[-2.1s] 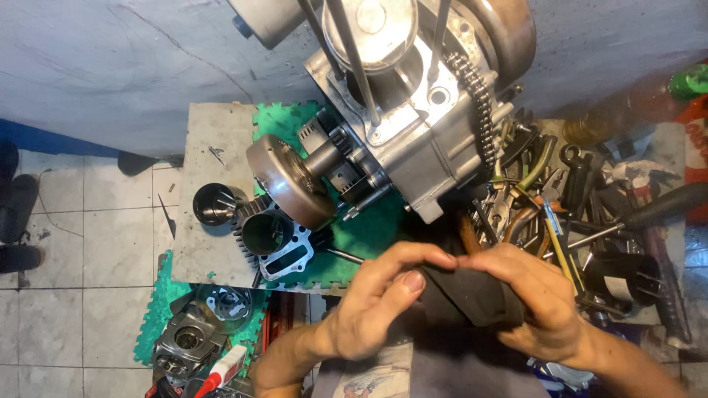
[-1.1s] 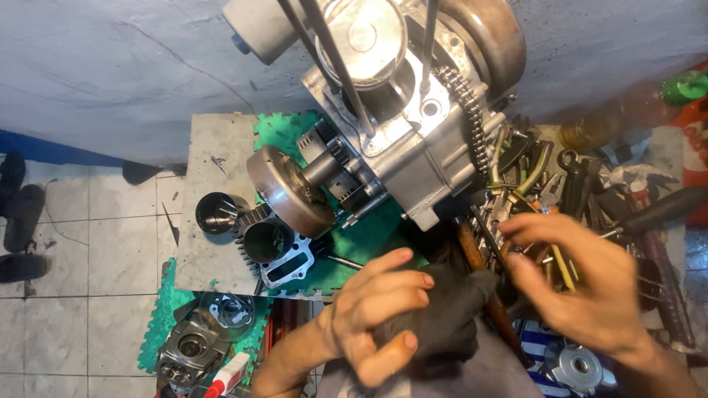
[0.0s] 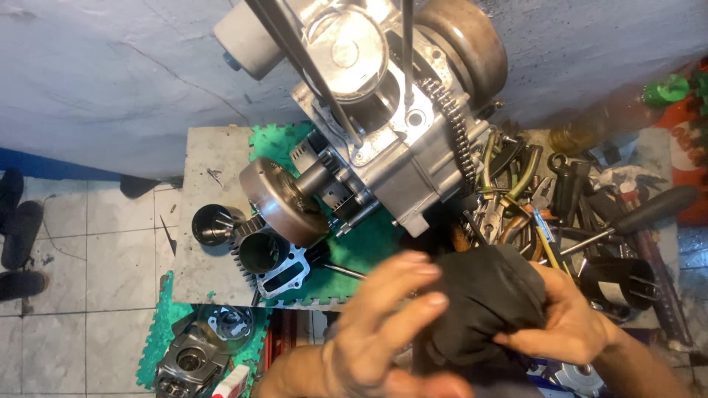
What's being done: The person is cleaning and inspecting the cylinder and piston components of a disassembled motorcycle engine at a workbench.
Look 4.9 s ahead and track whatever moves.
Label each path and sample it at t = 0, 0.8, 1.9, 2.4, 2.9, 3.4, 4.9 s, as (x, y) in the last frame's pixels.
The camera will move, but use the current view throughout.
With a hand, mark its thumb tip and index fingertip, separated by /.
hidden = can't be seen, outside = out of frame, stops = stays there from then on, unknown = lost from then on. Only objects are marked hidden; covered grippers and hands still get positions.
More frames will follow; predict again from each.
black cleaning rag: (485, 301) (505, 314) (480, 296) (500, 293) (483, 263) (491, 225) hidden
finned engine cylinder block: (269, 258) (269, 258) (269, 258) (269, 258) (269, 247) (273, 251) (608, 143)
left hand: (460, 347)/(433, 281) (424, 330)/(460, 322) (405, 313)/(394, 299) (280, 315)/(192, 256) (297, 262)/(219, 236) (288, 257)/(254, 233) (691, 274)/(666, 223)
right hand: (507, 338)/(488, 296) (488, 315)/(490, 271) (496, 313)/(471, 273) (519, 302)/(503, 259) (488, 269)/(496, 226) (488, 244)/(489, 204) unknown

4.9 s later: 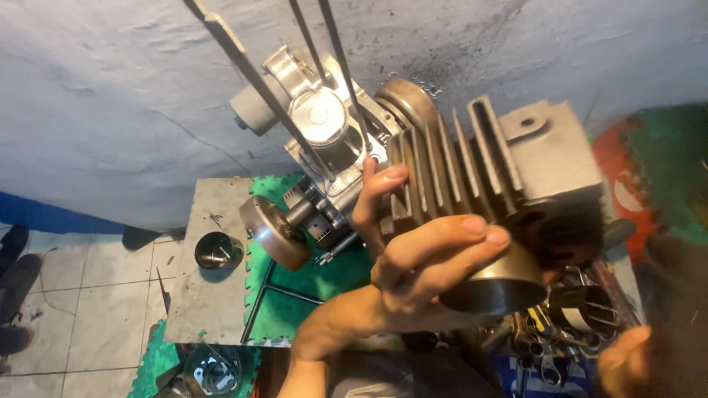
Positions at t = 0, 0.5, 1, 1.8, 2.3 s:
black cleaning rag: hidden hidden (574, 206) (606, 156) (561, 153)
finned engine cylinder block: (492, 199) (571, 47) (544, 37) (483, 46) (501, 60)
left hand: (541, 277)/(502, 240) (591, 118)/(592, 48) (571, 101)/(593, 53) (508, 128)/(518, 72) (527, 107)/(550, 87)

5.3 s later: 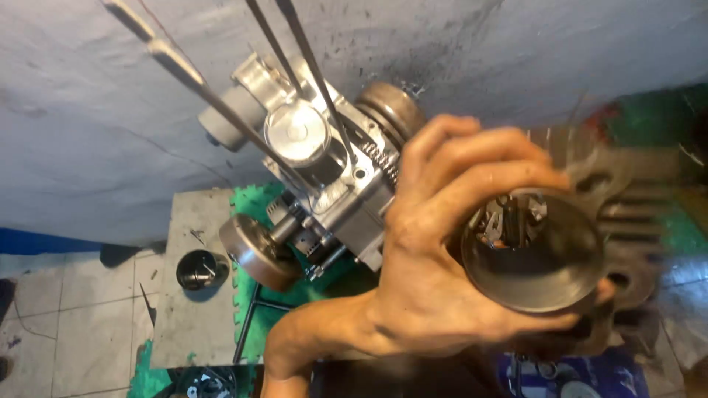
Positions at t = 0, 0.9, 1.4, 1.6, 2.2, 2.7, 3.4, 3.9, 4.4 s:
black cleaning rag: hidden (468, 371) (447, 362) (444, 358) (439, 368) (439, 369) (448, 366) (451, 357) (456, 347)
finned engine cylinder block: (559, 243) (426, 338) (401, 336) (398, 334) (403, 332) (409, 332) (415, 329) (407, 344) (393, 338)
left hand: (585, 303)/(546, 198) (428, 382)/(426, 326) (398, 390)/(419, 338) (399, 389)/(419, 336) outside/(420, 340) outside/(427, 340) outside/(431, 341) (412, 391)/(417, 337) (411, 388)/(408, 327)

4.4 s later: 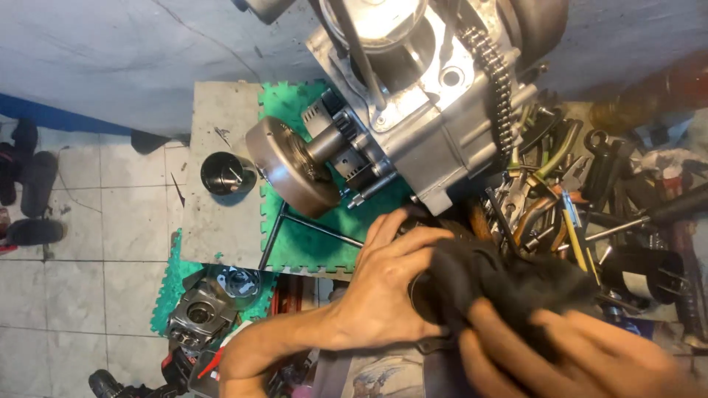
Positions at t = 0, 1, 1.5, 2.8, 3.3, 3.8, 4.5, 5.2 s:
black cleaning rag: (509, 290) (592, 239) (668, 276) (651, 323) (516, 277) outside hidden hidden
finned engine cylinder block: (431, 271) (608, 231) (549, 257) (524, 249) (537, 239) (534, 235) (631, 257) (654, 113)
left hand: (446, 324)/(453, 262) (572, 287)/(608, 227) (551, 304)/(569, 240) (533, 288)/(535, 232) (533, 283)/(539, 238) (536, 280)/(538, 232) (616, 342)/(640, 266) (685, 233)/outside
right hand: (513, 362)/(467, 323) (545, 322)/(575, 276) (568, 334)/(547, 289) (656, 254)/(635, 210) (479, 342)/(519, 300) outside (614, 362)/(625, 279) (672, 152)/(643, 121)

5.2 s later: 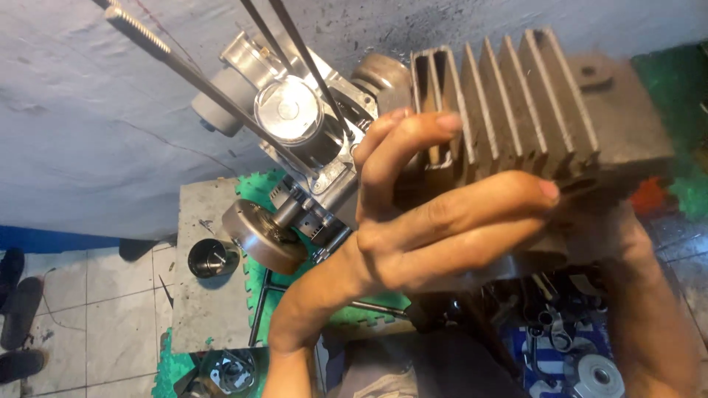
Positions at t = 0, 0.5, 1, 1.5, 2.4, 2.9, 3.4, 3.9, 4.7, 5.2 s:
finned engine cylinder block: (531, 149) (529, 127) (530, 146) (537, 165) (519, 179) (499, 207) (486, 191) (481, 172) (507, 210) (507, 200)
left hand: (513, 225)/(537, 213) (595, 180)/(558, 116) (562, 202)/(515, 111) (572, 232)/(537, 183) (573, 245)/(530, 212) (569, 236)/(533, 242) (536, 226)/(503, 206) (536, 199)/(499, 153) (566, 244)/(502, 174) (534, 231)/(494, 163)
right hand: (578, 170)/(549, 151) (591, 168)/(579, 156) (597, 195)/(596, 180) (621, 235)/(632, 220) (552, 230)/(555, 214) (582, 268)/(563, 249) (568, 226)/(563, 197) (572, 226)/(539, 217) (583, 258)/(576, 223) (569, 278)/(595, 123)

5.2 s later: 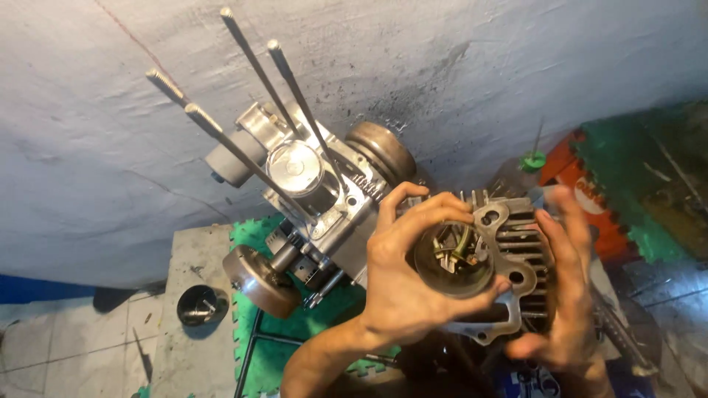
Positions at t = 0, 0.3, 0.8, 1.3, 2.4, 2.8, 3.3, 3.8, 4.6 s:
finned engine cylinder block: (478, 263) (500, 285) (494, 290) (408, 357) (229, 352) (231, 327) (240, 319) (239, 319) (227, 325)
left hand: (499, 290)/(468, 232) (510, 338)/(487, 265) (499, 346)/(509, 323) outside/(387, 361) (246, 353)/(214, 340) (244, 321)/(211, 316) (250, 312)/(219, 302) (252, 312)/(221, 305) (327, 360)/(335, 352)
right hand: (527, 331)/(545, 207) (570, 270)/(549, 224) (594, 292)/(534, 256) (444, 372)/(468, 325) (407, 348)/(398, 327) (420, 342)/(411, 323) (409, 349)/(399, 332) (410, 342)/(400, 324) (443, 281)/(442, 267)

